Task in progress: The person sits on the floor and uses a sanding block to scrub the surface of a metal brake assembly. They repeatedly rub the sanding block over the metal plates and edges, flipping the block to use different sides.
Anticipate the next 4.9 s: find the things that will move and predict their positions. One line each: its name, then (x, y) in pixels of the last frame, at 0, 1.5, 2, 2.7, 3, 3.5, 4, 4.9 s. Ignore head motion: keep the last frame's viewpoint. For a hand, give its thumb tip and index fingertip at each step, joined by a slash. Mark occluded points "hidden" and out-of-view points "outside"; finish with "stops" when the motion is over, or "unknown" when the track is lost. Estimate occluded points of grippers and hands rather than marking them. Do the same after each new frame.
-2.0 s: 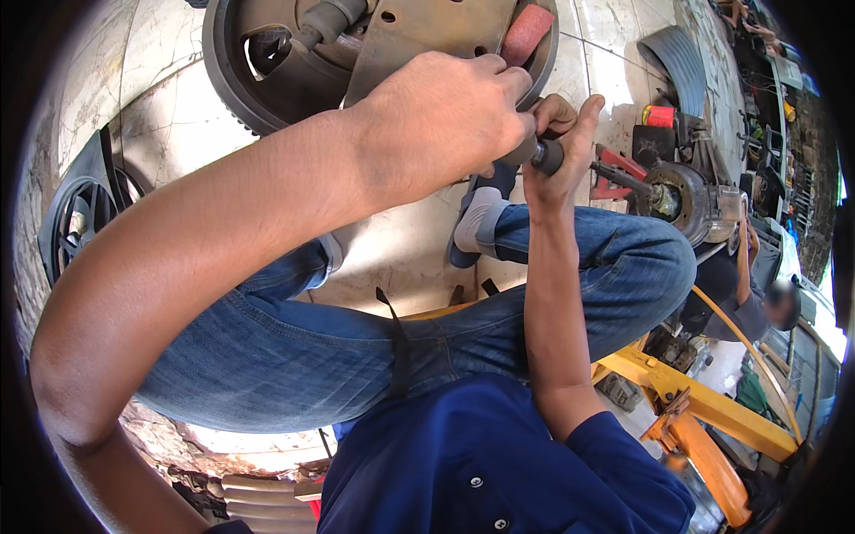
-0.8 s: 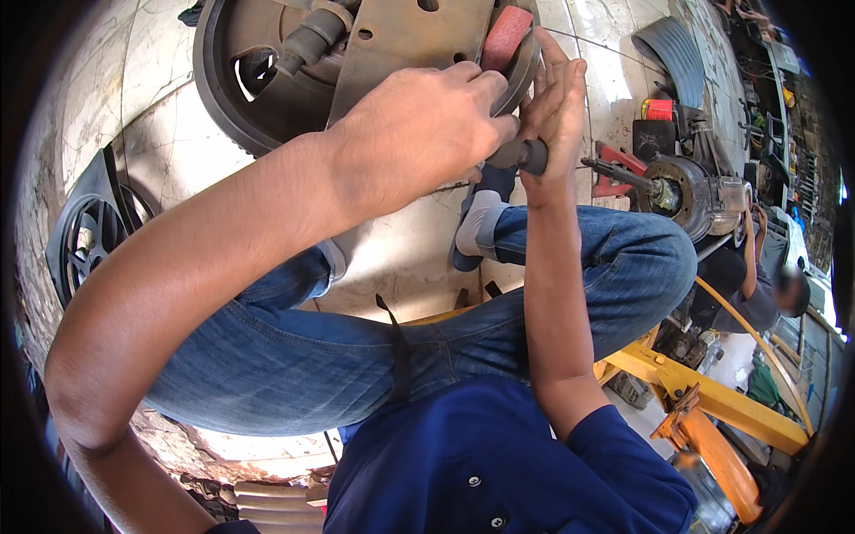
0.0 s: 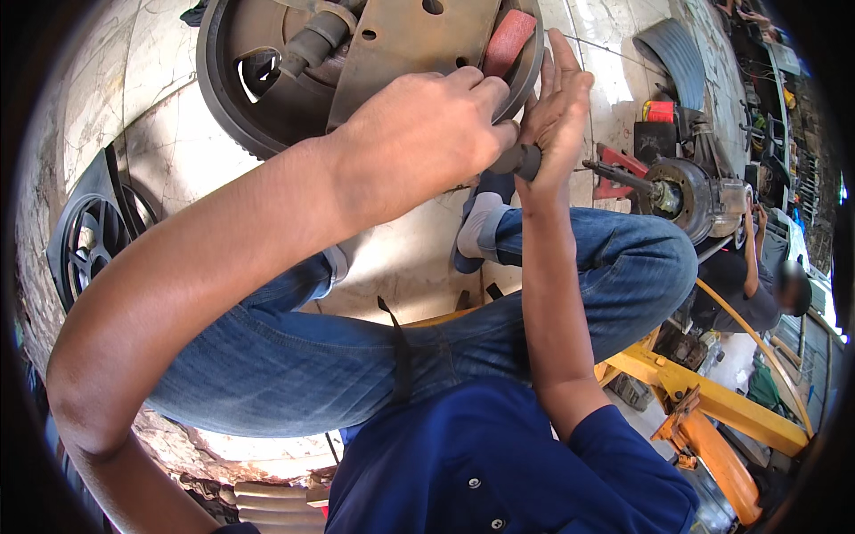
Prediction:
red sandpaper sheet with grey backing: (509, 41) (509, 41) (509, 41) (509, 41) (509, 41) (509, 41) (511, 58) (595, 62)
dark round rubber bushing: (528, 162) (498, 159) (492, 151) (482, 152) (483, 153) (486, 147) (492, 151) (541, 159)
left hand: (454, 164)/(498, 124) (435, 172)/(503, 114) (454, 150)/(479, 96) (426, 170)/(482, 117) (428, 171)/(480, 121) (425, 164)/(479, 113) (496, 58)/(529, 33) (488, 25)/(515, 8)
right hand: (588, 69)/(544, 28) (478, 174)/(502, 137) (476, 171)/(492, 156) (467, 170)/(481, 150) (471, 170)/(477, 152) (477, 168)/(489, 142) (460, 184)/(496, 144) (640, 166)/(661, 110)

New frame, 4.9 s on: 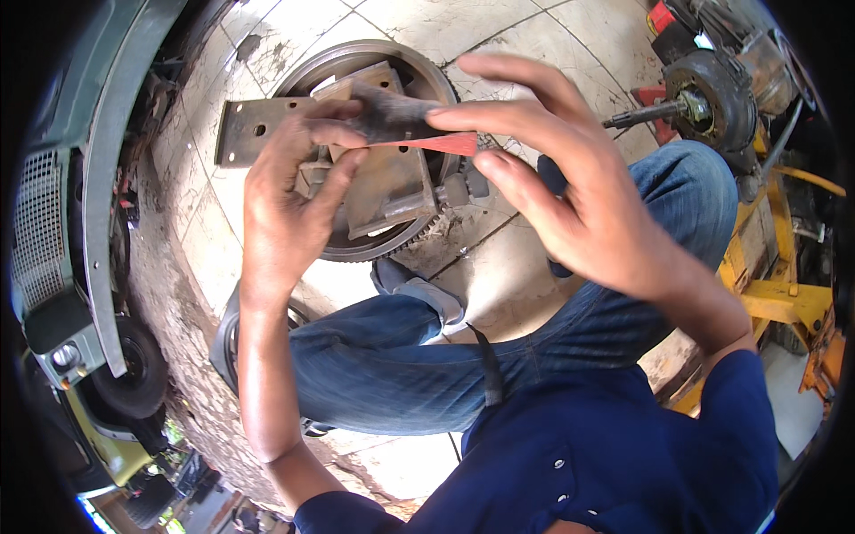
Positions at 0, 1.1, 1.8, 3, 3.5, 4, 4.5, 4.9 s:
red sandpaper sheet with grey backing: (407, 124) (433, 121) (429, 107) (430, 102) (437, 82) (424, 98) (437, 105) (455, 78)
left hand: (356, 154)/(353, 138) (401, 157)/(396, 108) (400, 157)/(416, 134) (417, 159)/(420, 161) (408, 154)/(411, 148) (415, 150)/(419, 146) (415, 162)/(426, 157) (340, 149)/(347, 145)
right hand: (494, 155)/(449, 116) (444, 142)/(385, 90) (446, 162)/(385, 65) (444, 158)/(382, 34) (445, 138)/(396, 4) (438, 151)/(375, 24) (443, 150)/(385, 49) (465, 118)/(422, 18)

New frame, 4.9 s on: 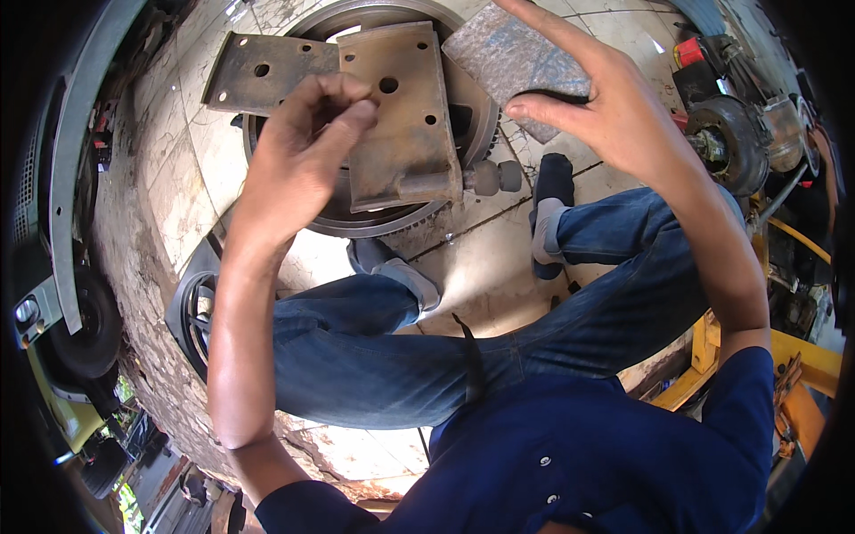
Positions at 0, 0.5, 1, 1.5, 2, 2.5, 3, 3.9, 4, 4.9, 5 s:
red sandpaper sheet with grey backing: (516, 60) (484, 77) (480, 80) (500, 66) (491, 68) (483, 76) (486, 66) (479, 74) (480, 72) (474, 76) (473, 78)
left hand: (366, 105)/(372, 103) (464, 133)/(454, 127) (458, 137)/(455, 130) (400, 110)/(396, 110) (455, 126)/(450, 119) (454, 126)/(452, 124) (455, 110)/(440, 114) (435, 105)/(436, 108) (431, 105)/(431, 109) (434, 115)/(437, 115) (435, 117)/(437, 117)
right hand: (523, 104)/outside (499, 124)/(460, 0) (494, 132)/(451, 3) (509, 106)/outside (500, 111)/(470, 0) (483, 131)/(457, 24) (504, 105)/outside (497, 117)/(453, 10) (496, 115)/(455, 5) (496, 122)/(447, 19) (497, 124)/(446, 29)

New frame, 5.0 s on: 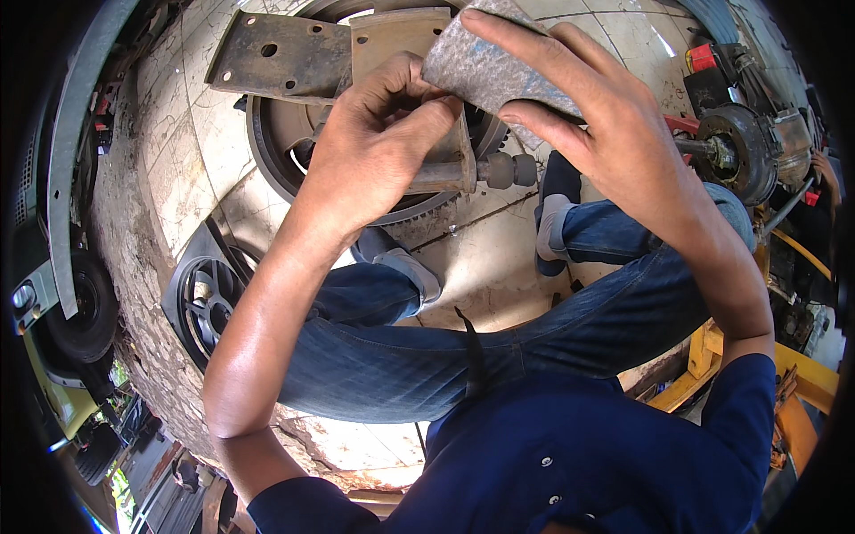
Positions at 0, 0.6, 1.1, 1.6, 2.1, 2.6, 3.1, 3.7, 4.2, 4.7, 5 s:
red sandpaper sheet with grey backing: (494, 65) (499, 78) (507, 69) (493, 65) (423, 41) (397, 74) (382, 102) (375, 115) (378, 110) (382, 107) (399, 75)
left hand: (452, 103)/(453, 104) (445, 117)/(443, 121) (474, 113)/(459, 105) (474, 94)/(471, 112) (318, 52)/(312, 43) (349, 89)/(360, 66) (334, 86)/(360, 58) (335, 89)/(359, 60) (336, 90)/(358, 61) (337, 90)/(353, 55) (364, 105)/(378, 81)
right hand: (516, 115)/(470, 12) (520, 121)/(466, 38) (524, 117)/(481, 29) (504, 128)/(462, 58) (452, 69)/(396, 48) (417, 116)/(405, 77) (396, 154)/(385, 98) (395, 185)/(389, 112) (397, 182)/(388, 114) (390, 174)/(385, 115) (414, 119)/(403, 84)

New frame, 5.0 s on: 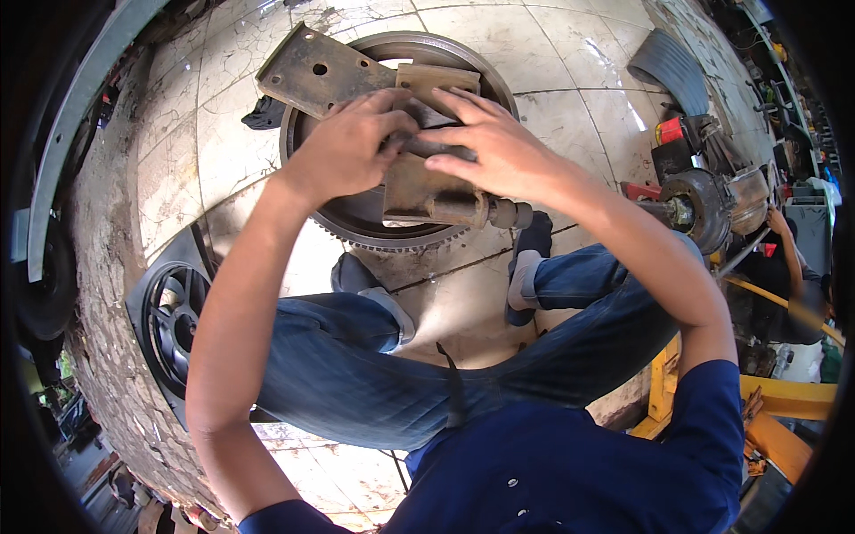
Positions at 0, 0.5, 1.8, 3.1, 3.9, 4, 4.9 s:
red sandpaper sheet with grey backing: (427, 123) (441, 131) (435, 105) (425, 88) (443, 85) stops
left hand: (394, 142)/(409, 124) (442, 185)/(470, 157) (430, 123)/(452, 108) (424, 116)/(441, 100) (446, 113)/(463, 97) (446, 111)/(464, 95) (440, 108)/(455, 91)
right hand: (434, 162)/(426, 131) (514, 134)/(503, 104) (513, 159)/(499, 127) (512, 161)/(501, 130) (510, 155)/(500, 127) stops

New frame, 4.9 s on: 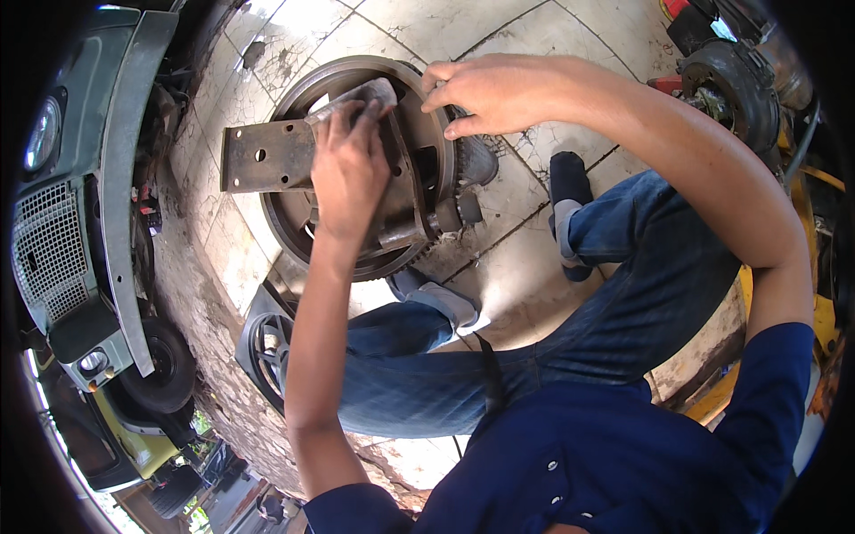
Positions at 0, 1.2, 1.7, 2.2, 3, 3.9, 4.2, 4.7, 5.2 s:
red sandpaper sheet with grey backing: (354, 105) (339, 113) (342, 110) (360, 113) (331, 119) (355, 111) (332, 116) (337, 118) (365, 112)
left hand: (365, 130)/(371, 105) (360, 138)/(367, 105) (367, 135)/(376, 103) (367, 137)/(379, 108) (347, 141)/(357, 109) (366, 139)/(372, 109) (353, 134)/(354, 106) (371, 137)/(357, 112) (419, 147)/(392, 112)

